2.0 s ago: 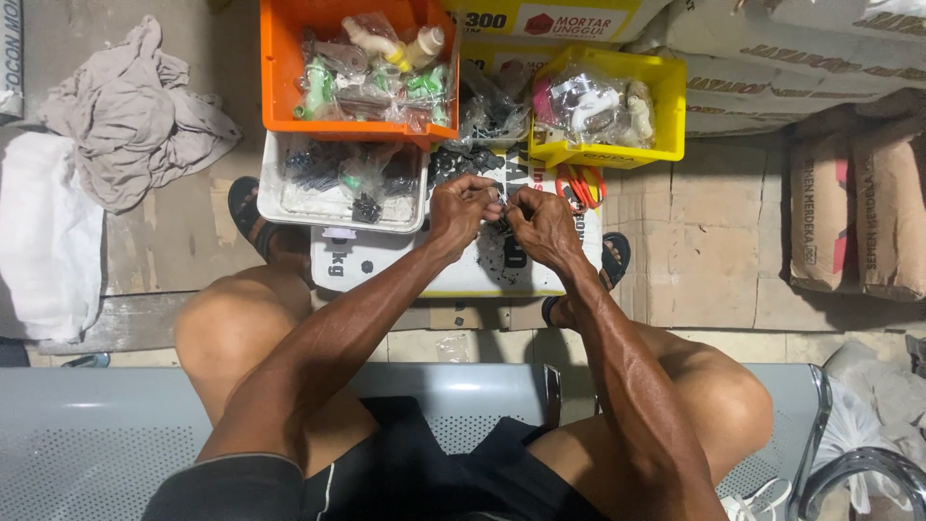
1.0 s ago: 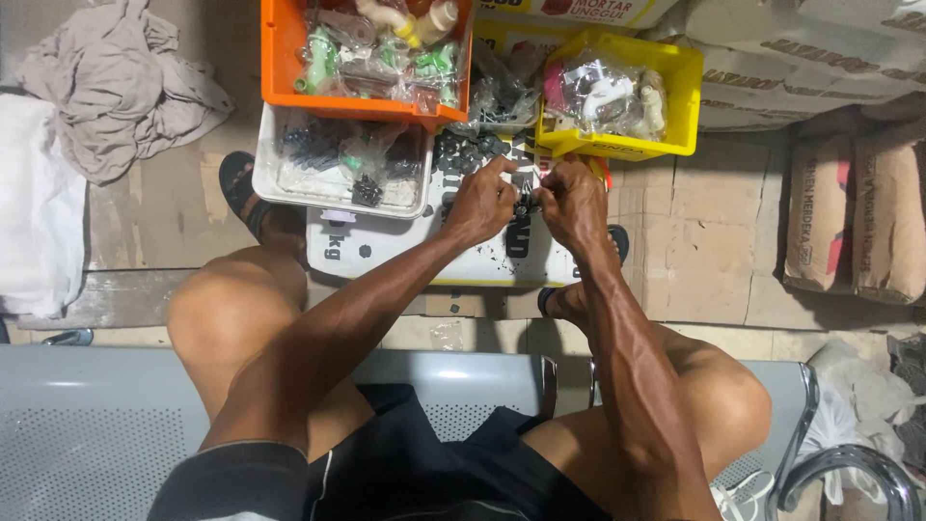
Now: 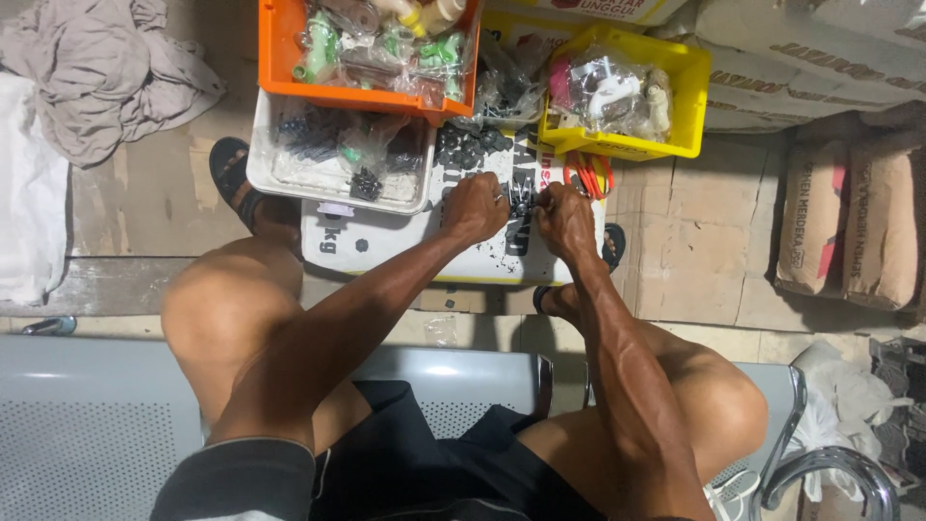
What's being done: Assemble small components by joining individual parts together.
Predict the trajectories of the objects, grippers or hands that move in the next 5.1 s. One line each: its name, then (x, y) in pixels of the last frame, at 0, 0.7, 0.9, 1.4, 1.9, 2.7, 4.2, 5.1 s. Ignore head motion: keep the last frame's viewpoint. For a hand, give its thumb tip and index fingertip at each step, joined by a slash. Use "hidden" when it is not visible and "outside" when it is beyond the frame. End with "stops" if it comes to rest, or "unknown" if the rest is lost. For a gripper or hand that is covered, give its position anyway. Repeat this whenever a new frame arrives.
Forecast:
small black plastic clip: (538, 201) (532, 185) (532, 188) (531, 188) (525, 179) (521, 177) hidden hidden
left hand: (496, 202)/(496, 203) (518, 184)/(523, 187) (522, 191)/(523, 192) (517, 185)/(521, 190) (511, 180)/(512, 186) (517, 184)/(521, 178) (494, 198)/(496, 200) (513, 199)/(514, 196)
right hand: (540, 213)/(539, 206) (542, 185)/(540, 173) (533, 193)/(530, 182) (532, 188)/(534, 181) (536, 181)/(529, 178) (529, 181)/(521, 183) (557, 212)/(555, 202) (568, 243)/(558, 241)

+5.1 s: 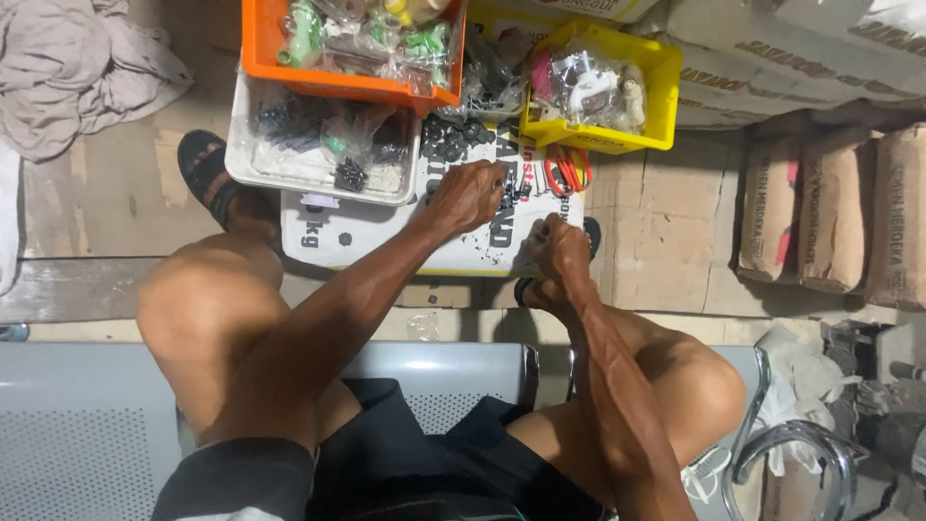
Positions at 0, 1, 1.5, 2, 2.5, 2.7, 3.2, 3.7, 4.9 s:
small black plastic clip: (541, 232) (520, 191) (511, 189) (503, 181) hidden hidden hidden hidden hidden
left hand: (495, 194)/(496, 192) (502, 191)/(509, 197) (491, 193)/(494, 204) (502, 182)/(498, 182) (463, 198)/(460, 201) (469, 200)/(464, 202) (471, 198)/(469, 203) (501, 188)/(514, 186) (491, 177)/(492, 189)
right hand: (549, 237)/(539, 235) (525, 196)/(527, 174) (520, 194)/(518, 183) (501, 187)/(508, 182) (546, 186)/(549, 180) (536, 194)/(540, 184) (528, 202)/(523, 197) (522, 199)/(523, 192) (511, 198)/(515, 190)

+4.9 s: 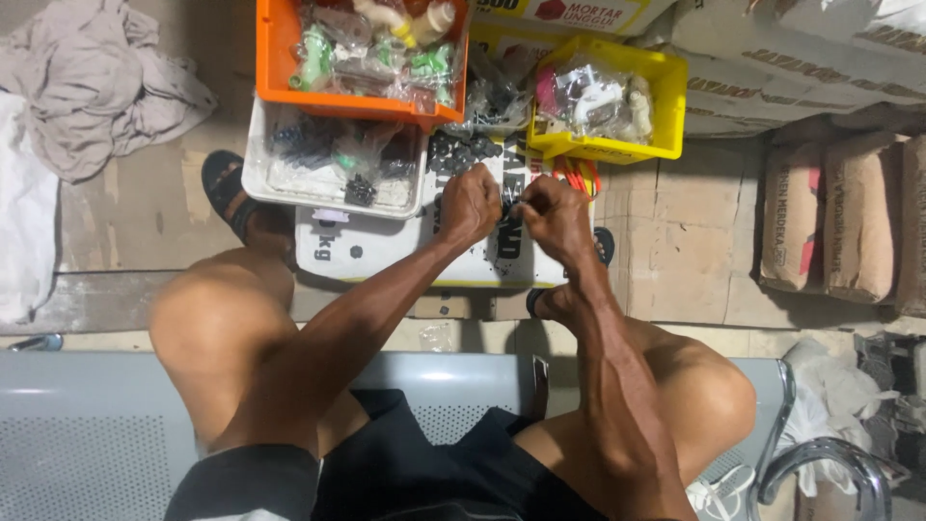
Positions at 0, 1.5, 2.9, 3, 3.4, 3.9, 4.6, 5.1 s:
left hand: (495, 186)/(496, 197) (492, 192)/(496, 199) (466, 203)/(463, 209) (469, 203)/(466, 210) (484, 210)/(480, 214) (491, 217)/(498, 213) (500, 199)/(505, 199) (498, 194)/(496, 194)
right hand: (515, 206)/(518, 198) (520, 199)/(521, 192) (527, 214)/(524, 206) (513, 222)/(512, 214) (508, 224)/(512, 216) (511, 220)/(511, 211) (513, 212)/(514, 198) (501, 206)/(503, 202)

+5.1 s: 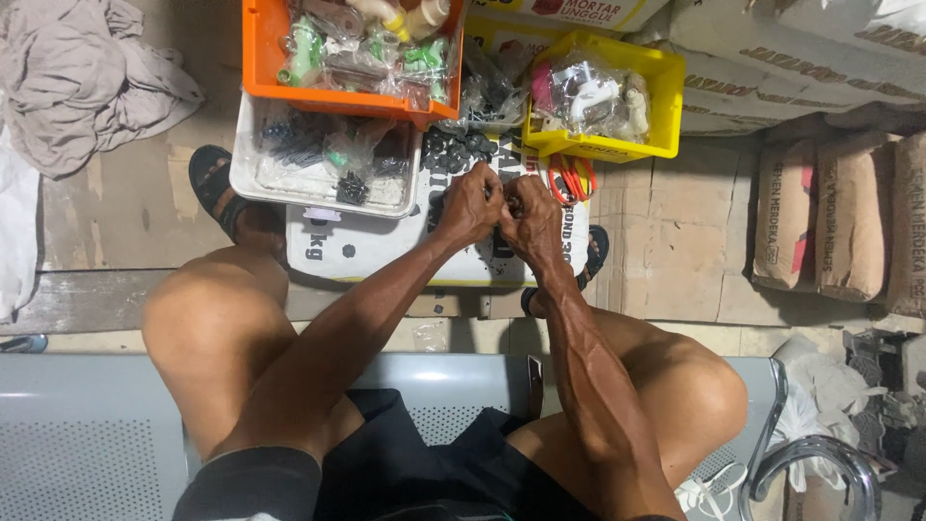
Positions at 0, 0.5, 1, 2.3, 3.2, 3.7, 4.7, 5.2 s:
left hand: (501, 190)/(498, 190) (460, 177)/(459, 166) (472, 190)/(471, 190) (522, 171)/(527, 175) (535, 193)/(538, 188) (477, 196)/(477, 190) (507, 181)/(513, 179) (512, 183)/(507, 185)
right hand: (503, 202)/(506, 198) (526, 209)/(528, 203) (537, 196)/(539, 189) (536, 169)/(539, 170) (554, 183)/(552, 191) (544, 201)/(539, 198) (526, 178)/(521, 176) (523, 177)/(523, 176)

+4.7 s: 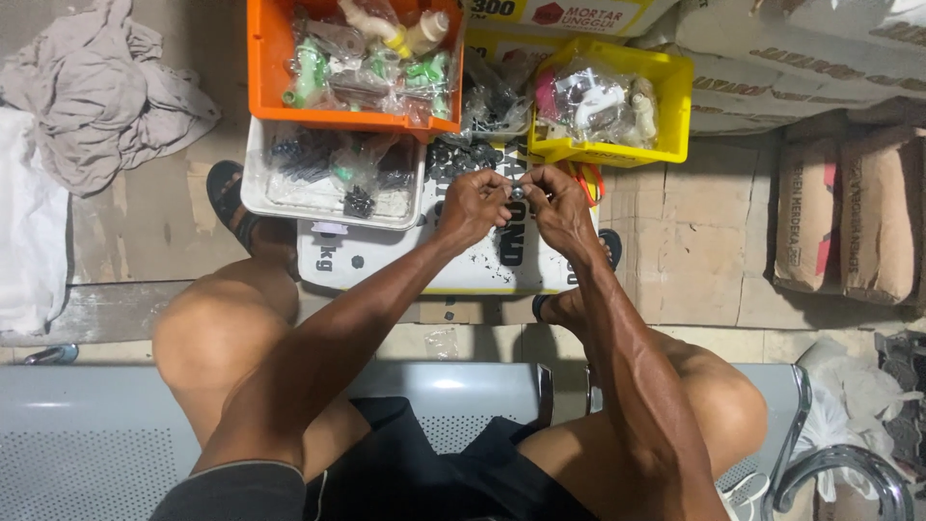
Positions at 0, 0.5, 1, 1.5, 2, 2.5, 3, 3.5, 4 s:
left hand: (507, 189)/(513, 186) (512, 191)/(507, 193) (466, 195)/(469, 199) (481, 205)/(475, 208) (482, 191)/(480, 186) (499, 177)/(512, 174) (512, 176)/(502, 163) (479, 187)/(476, 183) (485, 198)/(483, 197)
right hand: (526, 186)/(520, 184) (522, 185)/(522, 184) (535, 208)/(533, 207) (502, 184)/(497, 160) (496, 179)/(496, 178) (526, 175)/(525, 165) (517, 173)/(513, 169) (531, 202)/(525, 197) (512, 222)/(505, 213)

